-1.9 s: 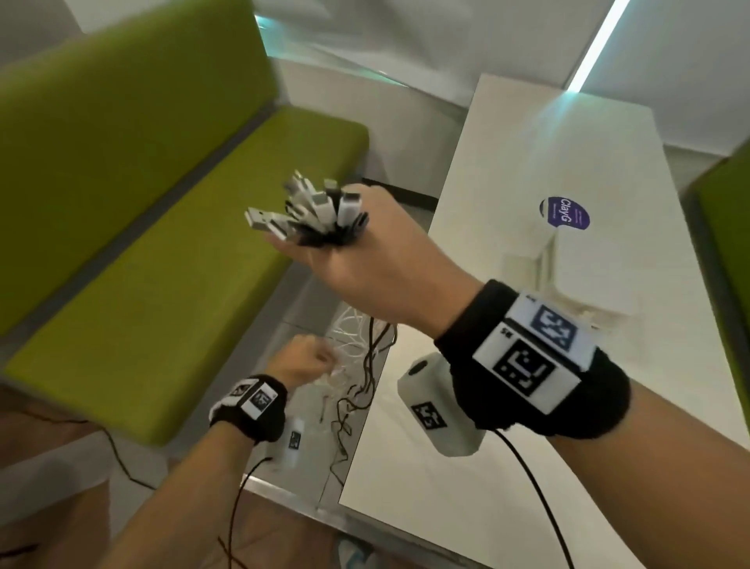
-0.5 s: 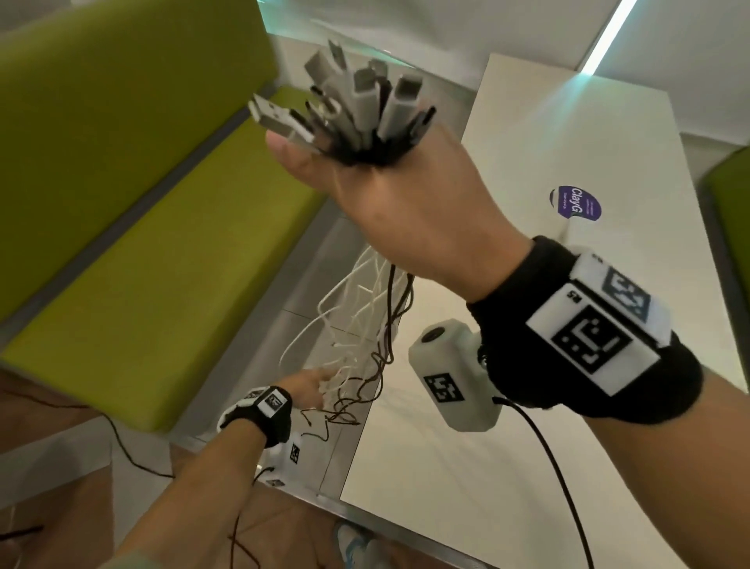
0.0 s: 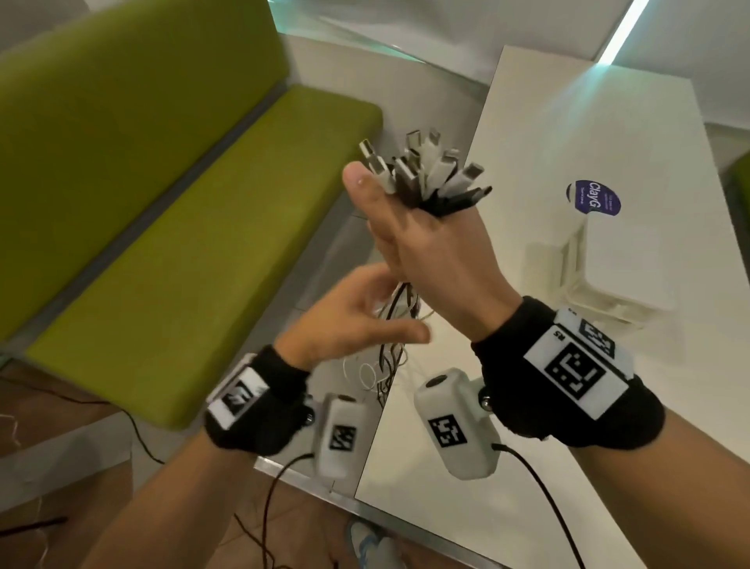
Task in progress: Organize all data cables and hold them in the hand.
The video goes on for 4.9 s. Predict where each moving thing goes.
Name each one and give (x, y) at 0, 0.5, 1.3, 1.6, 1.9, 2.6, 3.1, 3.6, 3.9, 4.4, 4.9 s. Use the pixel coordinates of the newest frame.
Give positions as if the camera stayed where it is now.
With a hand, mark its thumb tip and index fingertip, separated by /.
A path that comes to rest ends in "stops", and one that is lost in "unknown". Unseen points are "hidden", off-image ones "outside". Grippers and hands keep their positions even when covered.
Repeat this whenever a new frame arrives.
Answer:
bundle of black and white data cables: (424, 194) (498, 265) (576, 304) (661, 380) (657, 395) (736, 395) (721, 424) (691, 429) (700, 430) (697, 478) (681, 473)
left hand: (440, 325)/(457, 277) (448, 339)/(421, 362) (534, 364)/(542, 394) (502, 402)/(470, 411) (436, 396)/(409, 404) (634, 437)/(601, 441) (624, 459)/(569, 458) (672, 451)/(628, 454) (662, 425)/(642, 443) (660, 478)/(622, 458) (675, 448)/(633, 446)
right hand: (346, 181)/(382, 215) (427, 251)/(475, 290) (532, 279)/(575, 343) (650, 369)/(705, 424) (697, 416)/(746, 470) (703, 364)/(734, 421) (685, 403)/(737, 461) (664, 417)/(668, 453) (681, 409)/(666, 463) (670, 484)/(649, 496) (629, 458)/(621, 459)

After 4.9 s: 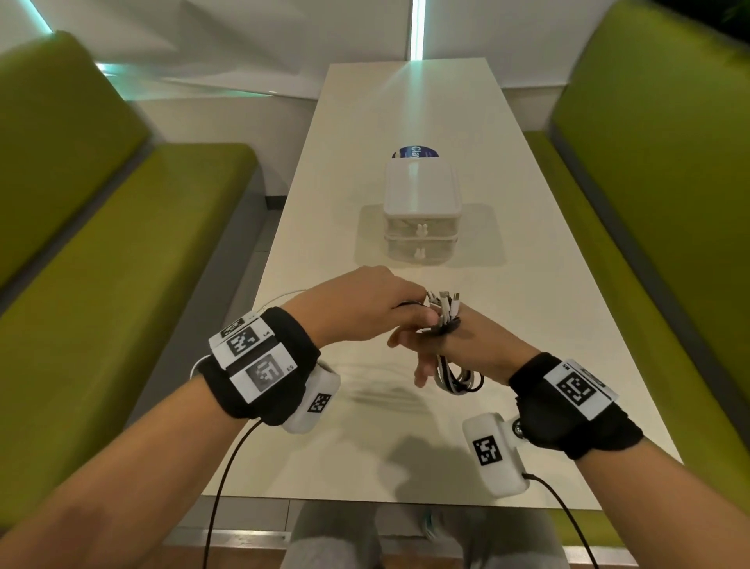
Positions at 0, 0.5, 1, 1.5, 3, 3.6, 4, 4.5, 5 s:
bundle of black and white data cables: (444, 328) (450, 293) (431, 303) (470, 267) (438, 283) (454, 260) (468, 257) (490, 260) (482, 272)
left hand: (433, 308)/(402, 321) (385, 304)/(337, 323) (310, 349)/(296, 340) (383, 302)/(363, 328) (429, 303)/(411, 321) (377, 303)/(342, 316) (322, 319)/(318, 317) (314, 327)/(295, 363) (287, 339)/(263, 338)
right hand: (404, 335)/(395, 337) (429, 308)/(446, 308) (427, 322)/(432, 323) (454, 284)/(497, 282) (400, 262)/(430, 276) (453, 183)/(451, 217) (473, 174)/(479, 209) (490, 185)/(500, 215) (473, 202)/(482, 226)

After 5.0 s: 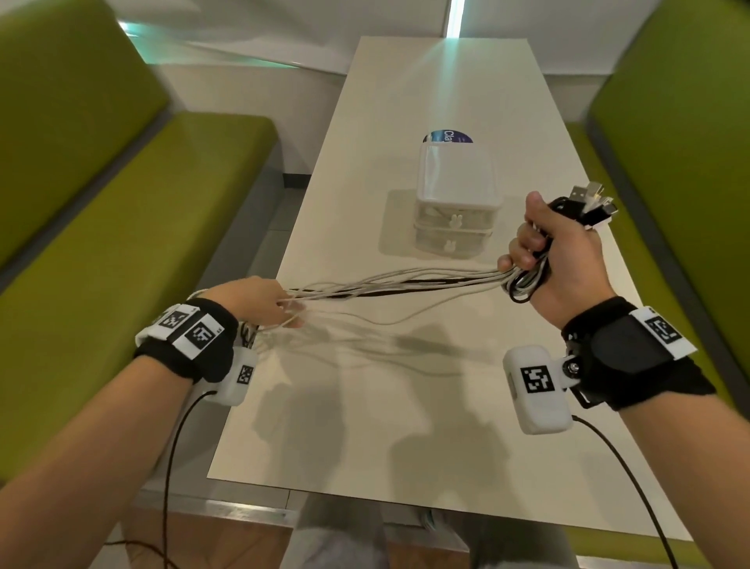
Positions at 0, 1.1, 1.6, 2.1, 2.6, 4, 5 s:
bundle of black and white data cables: (527, 272) (506, 291) (500, 279) (474, 260) (460, 222) (461, 232) (418, 237)
left hand: (308, 325)/(282, 322) (228, 341)/(209, 335) (243, 332)/(219, 311) (228, 313)/(225, 318) (213, 327)/(207, 327) (190, 334)/(196, 323) (236, 237)/(252, 240)
right hand: (529, 195)/(536, 222) (502, 216)/(517, 245) (497, 200)/(510, 227) (462, 179)/(481, 199) (440, 121)/(464, 139) (440, 135)/(453, 148) (394, 152)/(413, 172)

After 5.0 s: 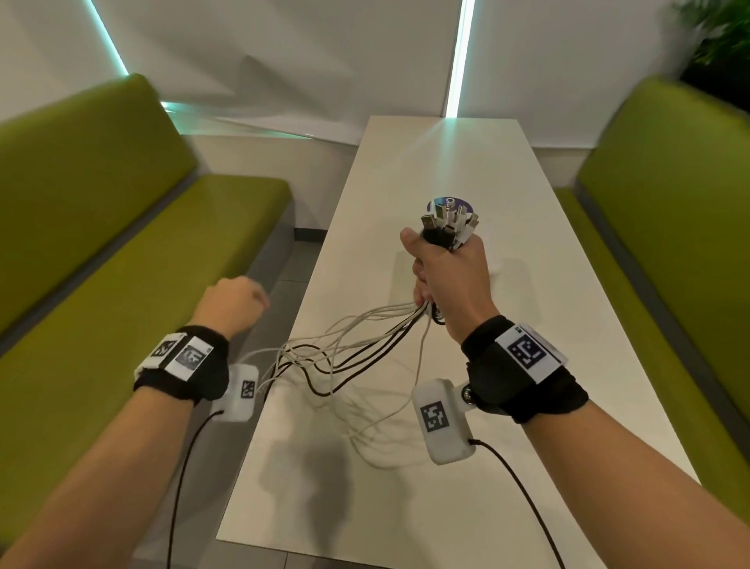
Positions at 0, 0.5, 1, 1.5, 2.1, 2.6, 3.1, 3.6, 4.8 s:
bundle of black and white data cables: (429, 305) (468, 324) (469, 319) (431, 359) (421, 378) (430, 374) (450, 328) (455, 328) (461, 332)
left hand: (259, 296)/(273, 299) (437, 358)/(414, 377) (414, 372)/(388, 383) (410, 356)/(396, 360) (398, 376)/(374, 383) (413, 376)/(386, 388) (400, 363)/(368, 378) (424, 341)/(421, 366) (409, 374)/(424, 311)
right hand: (408, 233)/(424, 251) (447, 246)/(465, 271) (434, 288)/(445, 295) (383, 349)/(409, 370) (396, 405)/(397, 363) (410, 383)/(408, 396) (417, 333)/(437, 343) (415, 304)/(430, 332) (448, 282)/(447, 286)

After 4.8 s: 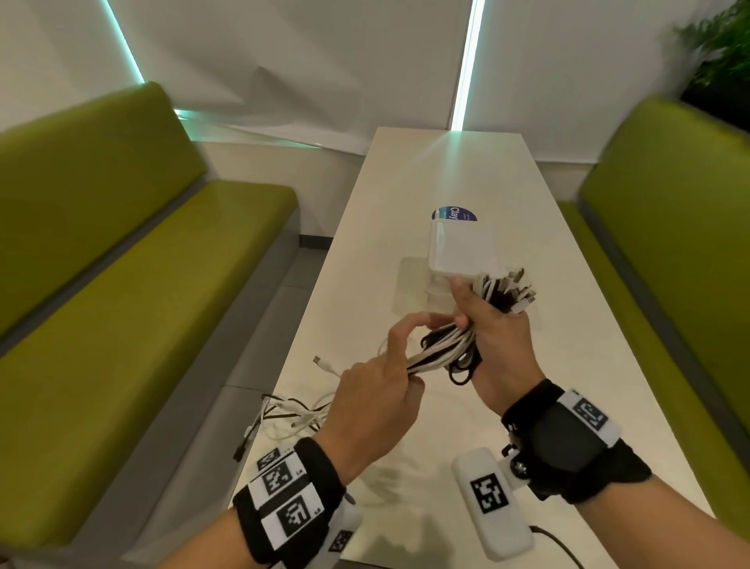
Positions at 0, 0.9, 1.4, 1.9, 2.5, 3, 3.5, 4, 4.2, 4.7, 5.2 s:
bundle of black and white data cables: (466, 331) (486, 357) (440, 370) (441, 347) (434, 340) (461, 332) (467, 319) (477, 326) (476, 319) (474, 280) (480, 326)
left hand: (415, 372)/(432, 310) (391, 394)/(362, 404) (425, 353)/(419, 361) (431, 353)/(419, 363) (418, 350)/(396, 348) (415, 344)/(376, 365) (386, 317)/(394, 328) (424, 346)/(404, 351) (415, 332)/(394, 344) (356, 293)/(330, 292) (362, 370)/(357, 332)
right hand: (456, 282)/(453, 286) (437, 334)/(461, 345) (399, 358)/(390, 337) (408, 372)/(407, 347) (391, 349)/(406, 358) (426, 335)/(444, 346) (431, 317)/(448, 330) (436, 331)/(447, 340) (437, 320)/(449, 328) (434, 282)/(445, 289) (450, 329)/(465, 337)

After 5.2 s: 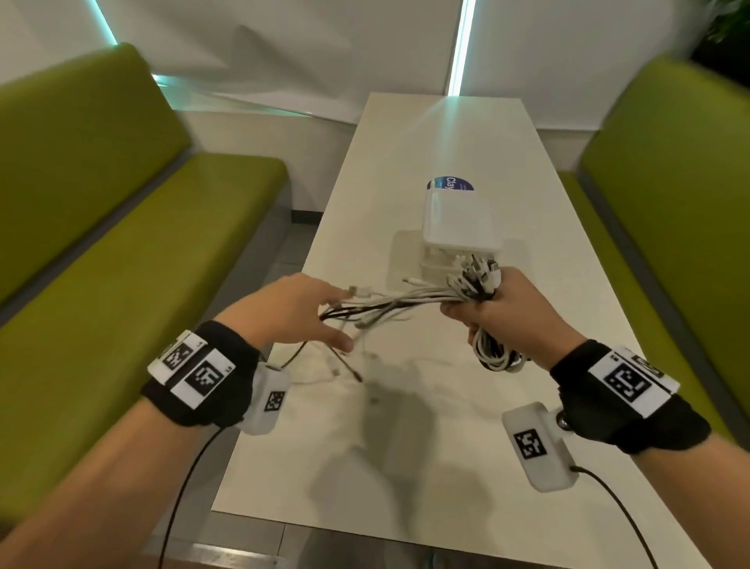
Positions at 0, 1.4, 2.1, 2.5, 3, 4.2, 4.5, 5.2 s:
bundle of black and white data cables: (476, 299) (475, 298) (477, 294) (474, 295) (494, 321) (444, 357) (448, 356) (463, 345)
left hand: (353, 346)/(348, 307) (438, 254)/(480, 253) (435, 240)/(479, 243) (460, 277)/(436, 240) (459, 390)/(446, 403) (423, 353)/(406, 369) (447, 354)/(413, 366) (427, 332)/(392, 342)
right hand: (444, 302)/(459, 310) (443, 267)/(445, 272) (444, 267)/(448, 258) (443, 284)/(443, 278) (454, 307)/(467, 294) (407, 389)/(418, 317) (427, 382)/(415, 314) (431, 354)/(424, 304)

